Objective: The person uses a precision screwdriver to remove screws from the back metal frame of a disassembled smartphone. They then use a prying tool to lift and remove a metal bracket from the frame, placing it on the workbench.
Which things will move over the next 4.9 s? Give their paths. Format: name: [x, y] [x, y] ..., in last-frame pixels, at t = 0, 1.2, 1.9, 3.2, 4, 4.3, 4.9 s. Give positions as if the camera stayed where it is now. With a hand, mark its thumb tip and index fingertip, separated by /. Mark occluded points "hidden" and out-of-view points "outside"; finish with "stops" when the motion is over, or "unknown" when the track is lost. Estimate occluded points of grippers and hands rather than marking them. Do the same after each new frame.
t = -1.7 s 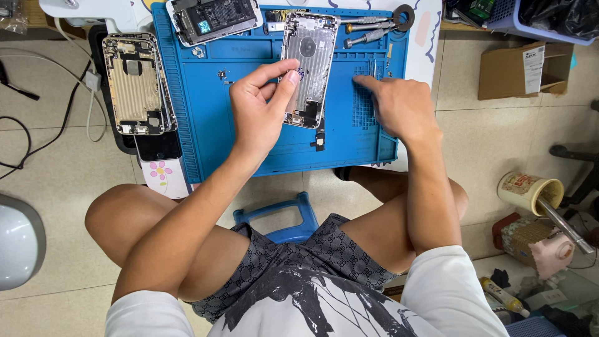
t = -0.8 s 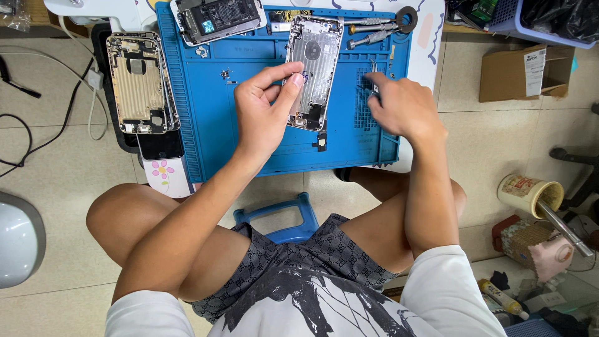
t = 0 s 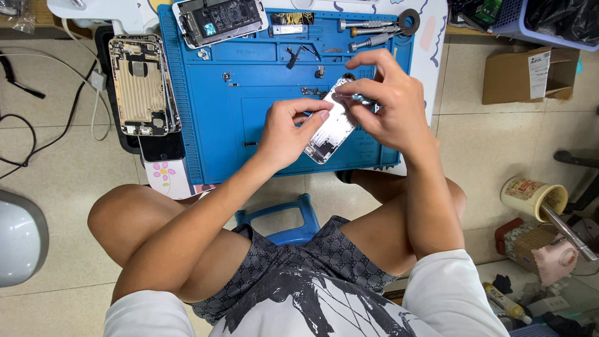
blue and black precision screwdriver: [366, 101] [360, 105] [349, 114] [351, 104] [351, 101] [349, 101] [346, 106]
left hand: [326, 112]/[333, 105] [319, 101]/[317, 95] [325, 101]/[325, 95] [323, 113]/[328, 101] [323, 111]/[328, 100] [327, 110]/[330, 103] [322, 107]/[325, 103]
right hand: [355, 97]/[339, 92] [343, 102]/[340, 99] [328, 103]/[329, 104] [338, 106]/[337, 106] [341, 104]/[337, 103] [336, 105]/[334, 101] [336, 105]/[329, 102]

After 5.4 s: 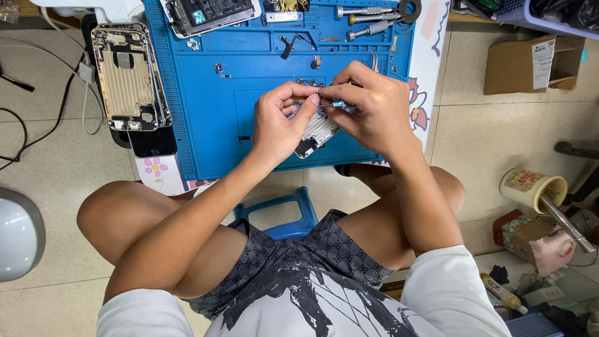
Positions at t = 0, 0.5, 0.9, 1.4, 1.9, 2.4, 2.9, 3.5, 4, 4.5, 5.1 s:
silver phone back housing: [322, 120] [325, 118] [328, 114] [324, 118] [324, 128] [326, 134] [326, 130] [325, 97] [332, 97] [332, 115] [325, 122]
blue and black precision screwdriver: [342, 105] [353, 90] [381, 80] [351, 98] [340, 103] [337, 106] [342, 99] [389, 74] [362, 87] [354, 100] [337, 113]
left hand: [316, 98]/[320, 91] [321, 99]/[323, 92] [317, 99]/[320, 90] [317, 102]/[322, 93] [323, 109]/[327, 97] [326, 115]/[330, 103] [326, 113]/[331, 100] [309, 91]/[308, 73] [323, 98]/[320, 82] [316, 107]/[313, 99] [311, 112]/[309, 105]
right hand: [327, 98]/[320, 91] [339, 85]/[337, 83] [357, 76]/[357, 77] [343, 97]/[344, 93] [339, 102]/[348, 99] [333, 105]/[347, 105] [338, 101]/[351, 102] [360, 69]/[363, 63] [350, 84]/[358, 106] [344, 101]/[355, 116] [330, 112]/[347, 126]

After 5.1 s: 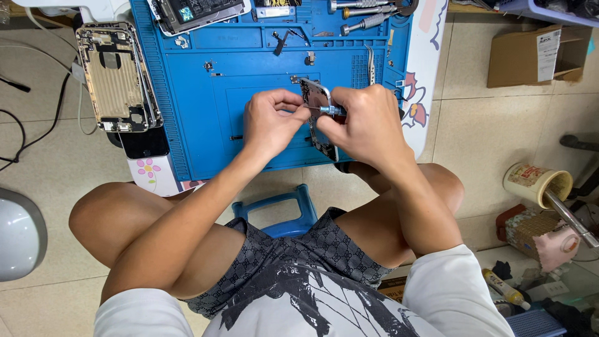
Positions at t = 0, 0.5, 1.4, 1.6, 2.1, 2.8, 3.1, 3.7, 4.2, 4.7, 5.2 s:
silver phone back housing: [319, 119] [333, 116] [294, 63] [290, 58] [291, 64] [295, 67] [300, 71] [301, 76] stops
blue and black precision screwdriver: [330, 110] [355, 97] [350, 107] [318, 112] [312, 106] [367, 96] [378, 103] [372, 87] [371, 95] [370, 87] [376, 112]
left hand: [304, 109]/[303, 102] [313, 107]/[318, 99] [290, 72]/[288, 65] [285, 67]/[281, 59] [285, 71]/[278, 63] [291, 74]/[283, 61] [297, 79]/[287, 65] [302, 84]/[292, 66] [304, 87]/[293, 69] [304, 87]/[294, 69] [303, 84]/[292, 64]
right hand: [323, 109]/[341, 124] [343, 99]/[356, 114] [349, 86]/[329, 88] [307, 90]/[306, 73] [322, 88]/[305, 89] [325, 85]/[334, 82] [328, 93]/[344, 91] [336, 94]/[337, 84] [332, 99]/[339, 79] [341, 94]/[346, 89] [332, 91]/[338, 86]

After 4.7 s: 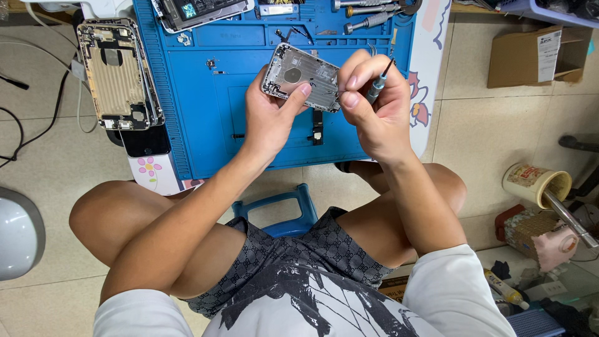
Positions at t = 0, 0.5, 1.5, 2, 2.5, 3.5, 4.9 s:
silver phone back housing: [308, 78] [307, 77] [308, 73] [324, 69] stops
blue and black precision screwdriver: [376, 86] [381, 111] [355, 104] [341, 104] [339, 104] [321, 123] [331, 113]
left hand: [308, 86]/[298, 68] [307, 83]/[295, 62] [309, 85]/[296, 62] [285, 77]/[301, 59] [286, 77]/[299, 54] [287, 84]/[297, 54] [295, 87]/[291, 55]
right hand: [347, 93]/[352, 88] [337, 90]/[343, 85] [327, 80]/[324, 78] [326, 91]/[316, 82] [343, 96]/[322, 81] [327, 97]/[309, 94] [319, 102]/[315, 94]

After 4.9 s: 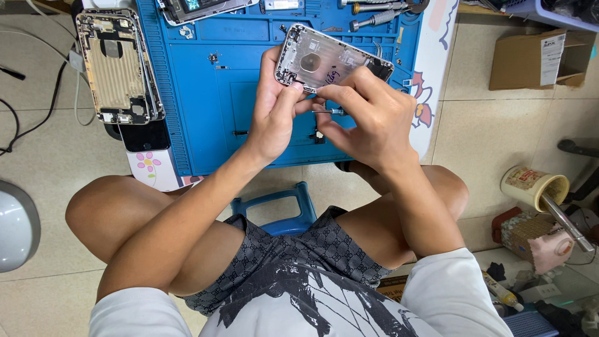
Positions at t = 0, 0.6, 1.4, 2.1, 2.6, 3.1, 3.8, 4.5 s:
silver phone back housing: [332, 63] [334, 68] [332, 71] [333, 63] [344, 63] [345, 64] [340, 77] [333, 75]
blue and black precision screwdriver: [337, 111] [330, 109] [326, 102] [326, 104] [345, 107] [346, 106] [321, 124] [320, 114]
left hand: [300, 83]/[297, 51] [305, 90]/[304, 56] [298, 78]/[307, 52] [305, 86]/[311, 54] [317, 93]/[322, 49] [320, 98]/[324, 49] [303, 90]/[317, 58] [305, 70]/[307, 68]
right hand: [325, 99]/[321, 91] [325, 99]/[316, 92] [327, 102]/[318, 96] [333, 104]/[318, 90] [337, 102]/[327, 95] [336, 103]/[327, 95] [324, 98]/[317, 94] [326, 97]/[320, 94]

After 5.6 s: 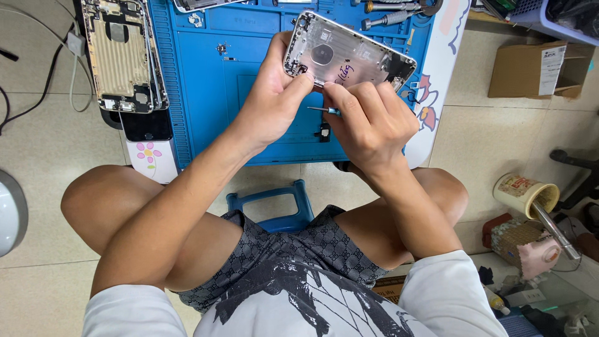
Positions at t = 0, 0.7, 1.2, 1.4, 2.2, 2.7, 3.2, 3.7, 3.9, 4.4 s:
silver phone back housing: [348, 56] [337, 57] [332, 61] [334, 59] [355, 54] [355, 52] [357, 49] [356, 49] [355, 50] [365, 55]
blue and black precision screwdriver: [333, 110] [329, 108] [324, 104] [325, 103] [341, 107] [341, 106] [343, 105] [341, 104] [340, 105] [347, 109]
left hand: [311, 72]/[314, 34] [303, 72]/[322, 54] [304, 73]/[313, 49] [305, 70]/[310, 44] [329, 91]/[324, 30] [330, 90]/[325, 32] [331, 87]/[327, 34] [336, 89]/[329, 34] [330, 86]/[327, 34] [336, 90]/[331, 35]
right hand: [325, 100]/[331, 84] [324, 89]/[327, 83] [339, 91]/[316, 82] [342, 91]/[321, 84] [355, 86]/[338, 80] [354, 84]/[339, 78] [359, 84]/[339, 75] [354, 82]/[340, 76] [358, 84]/[337, 75] [360, 84]/[344, 79]

